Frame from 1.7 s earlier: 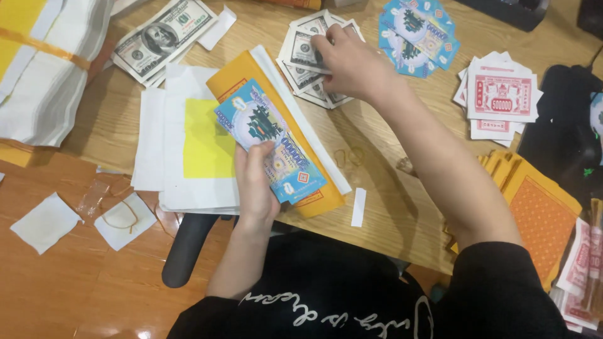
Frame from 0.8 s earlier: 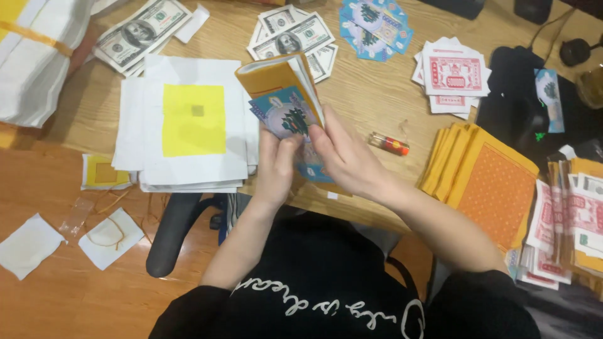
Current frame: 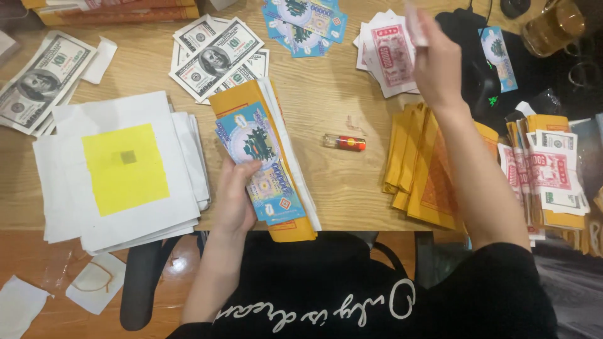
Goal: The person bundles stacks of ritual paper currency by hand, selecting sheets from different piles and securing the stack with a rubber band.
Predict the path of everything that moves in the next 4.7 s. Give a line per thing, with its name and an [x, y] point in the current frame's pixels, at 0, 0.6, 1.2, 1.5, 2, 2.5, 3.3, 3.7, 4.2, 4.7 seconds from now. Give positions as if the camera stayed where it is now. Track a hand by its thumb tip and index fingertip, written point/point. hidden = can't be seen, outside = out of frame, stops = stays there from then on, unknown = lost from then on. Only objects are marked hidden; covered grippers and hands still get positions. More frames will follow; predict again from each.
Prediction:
folded orange paper bundle with blue note: [264, 160] [328, 158] [344, 187] [337, 175] [339, 191] [135, 179] [261, 204] [276, 206] [273, 207] [291, 190]
red and white ritual note: [415, 26] [408, 154] [416, 180] [351, 179] [342, 190] [155, 182] [267, 205] [279, 207] [278, 212] [295, 192]
yellow rubber band: [260, 152] [260, 152] [260, 152] [260, 152] [260, 152] [259, 153] [284, 163] [296, 167] [301, 185] [351, 163]
left hand: [259, 162]/[255, 144] [327, 163]/[322, 141] [342, 184]/[338, 153] [340, 173]/[331, 138] [334, 185]/[329, 160] [119, 181]/[123, 155] [254, 186]/[259, 174] [270, 189]/[276, 185] [272, 195]/[273, 194] [290, 186]/[285, 170]
right hand: [418, 42]/[412, 21] [391, 175]/[405, 142] [384, 199]/[398, 161] [343, 219]/[353, 183] [365, 195]/[372, 167] [264, 164]/[257, 152] [278, 182]/[283, 170] [288, 183]/[291, 174] [305, 192]/[305, 193] [340, 188]/[341, 155]

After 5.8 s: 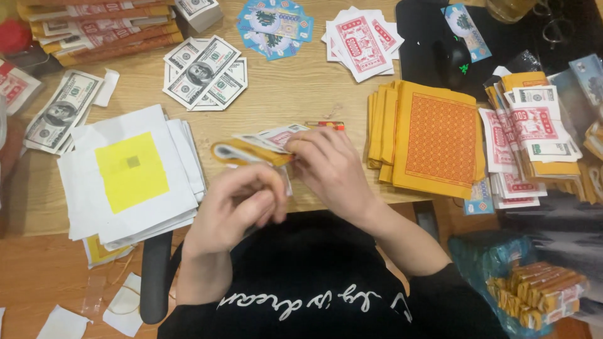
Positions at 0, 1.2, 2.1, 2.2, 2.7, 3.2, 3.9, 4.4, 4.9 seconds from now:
folded orange paper bundle with blue note: [264, 149] [301, 108] [384, 141] [370, 125] [578, 111] [556, 115] hidden hidden [535, 121]
red and white ritual note: [281, 137] [307, 127] [372, 154] [363, 136] [585, 96] [551, 109] hidden hidden hidden
white joss sheets with yellow square: [132, 171] [132, 171] [132, 171] [132, 171] [132, 171] [132, 171] [128, 168] [129, 170] [272, 159]
orange patterned joss sheets: [439, 139] [439, 139] [439, 139] [439, 139] [439, 139] [439, 139] [438, 134] [434, 135] [395, 137]
left hand: [275, 195]/[280, 200] [282, 109]/[281, 96] [331, 151]/[336, 139] [324, 141]/[332, 133] [312, 147]/[319, 131] [295, 157]/[305, 149] [112, 161]/[98, 154] [105, 171]/[66, 158] [226, 151]/[203, 103]
right hand: [292, 155]/[290, 145] [329, 112]/[319, 110] [383, 120]/[384, 97] [359, 156]/[367, 117] [555, 125]/[556, 117] [530, 130]/[563, 112] [459, 133]/[475, 137] [474, 138]/[477, 152] [418, 145]/[454, 100]

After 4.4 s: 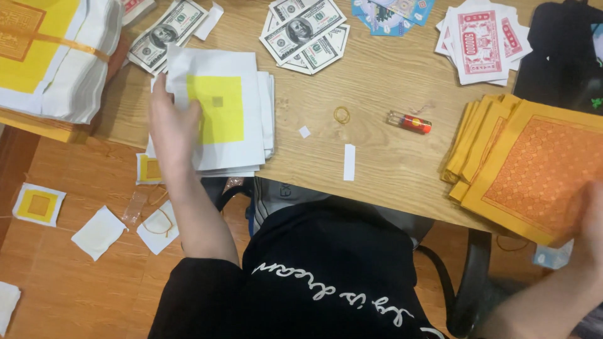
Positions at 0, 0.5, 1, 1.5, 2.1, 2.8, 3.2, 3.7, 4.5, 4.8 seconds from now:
white joss sheets with yellow square: [213, 110] [367, 144] [432, 161] [434, 160] [432, 187] [455, 163] [453, 186] [452, 210] [412, 165] [401, 130]
orange patterned joss sheets: [537, 171] [507, 161] [531, 154] [526, 152] [472, 136] [488, 106] [457, 200] [407, 199] [361, 157] [357, 138]
blue ritual notes: hidden hidden [416, 1] [416, 1] [416, 1] [416, 1] [416, 1] [416, 1] outside [371, 22]
left hand: [194, 105]/[165, 83] [327, 122]/[321, 66] [410, 141]/[403, 82] [410, 142]/[405, 83] [412, 173]/[423, 163] [398, 156]/[407, 134] [360, 183]/[401, 180] [401, 189]/[417, 181] [354, 160]/[371, 154] [350, 138]/[362, 128]
right hand: [585, 189]/[583, 206] [524, 178]/[598, 142] [512, 165]/[527, 133] [469, 169]/[508, 140] [565, 223]/[510, 162] [514, 175]/[525, 139] [520, 199]/[505, 185] [453, 152]/[422, 144] [392, 22]/outside unknown

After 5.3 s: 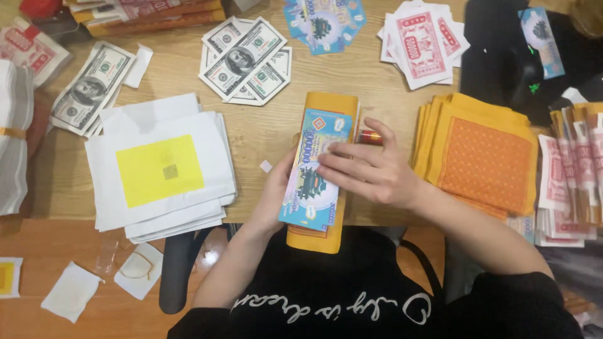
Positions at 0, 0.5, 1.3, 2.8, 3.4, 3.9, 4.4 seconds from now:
orange patterned joss sheets: [322, 172] [293, 162] [283, 167] [269, 148] [271, 151] [273, 157] [282, 155]
blue ritual notes: [316, 169] [293, 156] [280, 153] [253, 151] [260, 149] [261, 157] [272, 145]
red and white ritual note: [421, 46] [421, 46] [421, 46] [416, 36] [413, 38] [411, 34] [433, 28]
left hand: [321, 170]/[321, 147] [288, 162]/[288, 140] [276, 166]/[281, 142] [258, 160]/[255, 137] [262, 161]/[265, 135] [266, 166]/[268, 139] [271, 158]/[269, 129]
right hand: [331, 177]/[317, 173] [320, 132]/[294, 122] [257, 54]/[223, 42] [401, 42]/[398, 37] [398, 74]/[418, 27] [394, 50]/[422, 22] [447, 34]/[430, 22]

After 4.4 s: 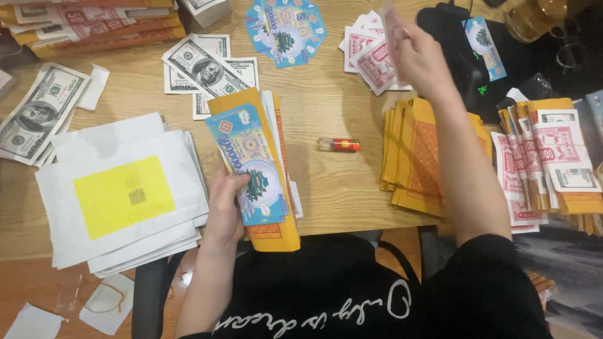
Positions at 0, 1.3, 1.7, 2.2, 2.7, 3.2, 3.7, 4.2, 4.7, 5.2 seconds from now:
orange patterned joss sheets: [259, 171] [290, 191] [311, 197] [106, 231] [171, 206] [260, 191] [272, 215] [289, 198] [320, 192] [316, 164]
blue ritual notes: [248, 165] [279, 192] [302, 200] [184, 255] [162, 217] [253, 191] [262, 208] [283, 198] [318, 192] [331, 178]
red and white ritual note: [394, 40] [296, 200] [312, 218] [156, 238] [212, 227] [269, 201] [274, 220] [293, 204] [320, 205] [339, 184]
yellow rubber band: [275, 153] [275, 153] [275, 153] [275, 153] [277, 158] [292, 174] [310, 197] [363, 187] hidden hidden
left hand: [247, 176]/[243, 146] [280, 192]/[275, 168] [299, 210]/[278, 165] [119, 240]/[125, 224] [175, 219]/[178, 190] [245, 190]/[252, 163] [257, 199]/[268, 176] [277, 195]/[280, 166] [309, 203]/[302, 186] [353, 197]/[338, 197]
right hand: [407, 46]/[391, 35] [337, 226]/[324, 199] [331, 218]/[337, 194] [296, 160]/[289, 153] [274, 151]/[275, 147] [291, 169]/[289, 161] [312, 194]/[300, 184] [359, 186]/[344, 159] [325, 204]/[333, 171] [335, 186]/[342, 178]

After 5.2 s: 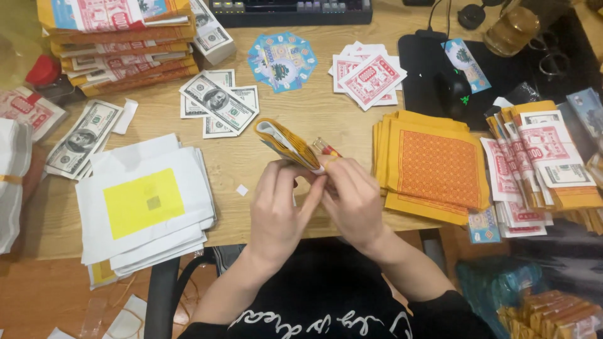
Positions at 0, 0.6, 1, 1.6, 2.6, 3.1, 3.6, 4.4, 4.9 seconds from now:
orange patterned joss sheets: [292, 151] [323, 169] [332, 142] [306, 160] outside hidden hidden hidden hidden
blue ritual notes: [311, 167] [323, 148] [332, 135] [304, 159] hidden hidden hidden hidden hidden
imitation hundred-dollar notes: hidden [315, 158] hidden hidden outside hidden hidden hidden hidden
red and white ritual note: [316, 169] [326, 157] [332, 152] [312, 168] outside hidden hidden hidden hidden
white joss sheets with yellow square: [144, 203] [144, 203] [144, 203] [144, 203] [144, 203] [144, 203] [144, 203] [132, 191] [136, 186]
orange patterned joss sheets: [436, 166] [436, 166] [436, 166] [436, 166] [436, 166] [436, 166] [436, 166] [426, 142] [433, 129]
left hand: [324, 176]/[310, 176] [251, 202]/[279, 182] [305, 160]/[295, 120] [283, 156]/[283, 141] [286, 170]/[291, 152] [284, 176]/[289, 167] [240, 182]/[246, 171] [151, 229]/[163, 189] [156, 209]/[156, 177]
right hand: [312, 172]/[315, 161] [323, 186]/[330, 169] [336, 145]/[347, 129] [324, 166]/[327, 161] outside unknown

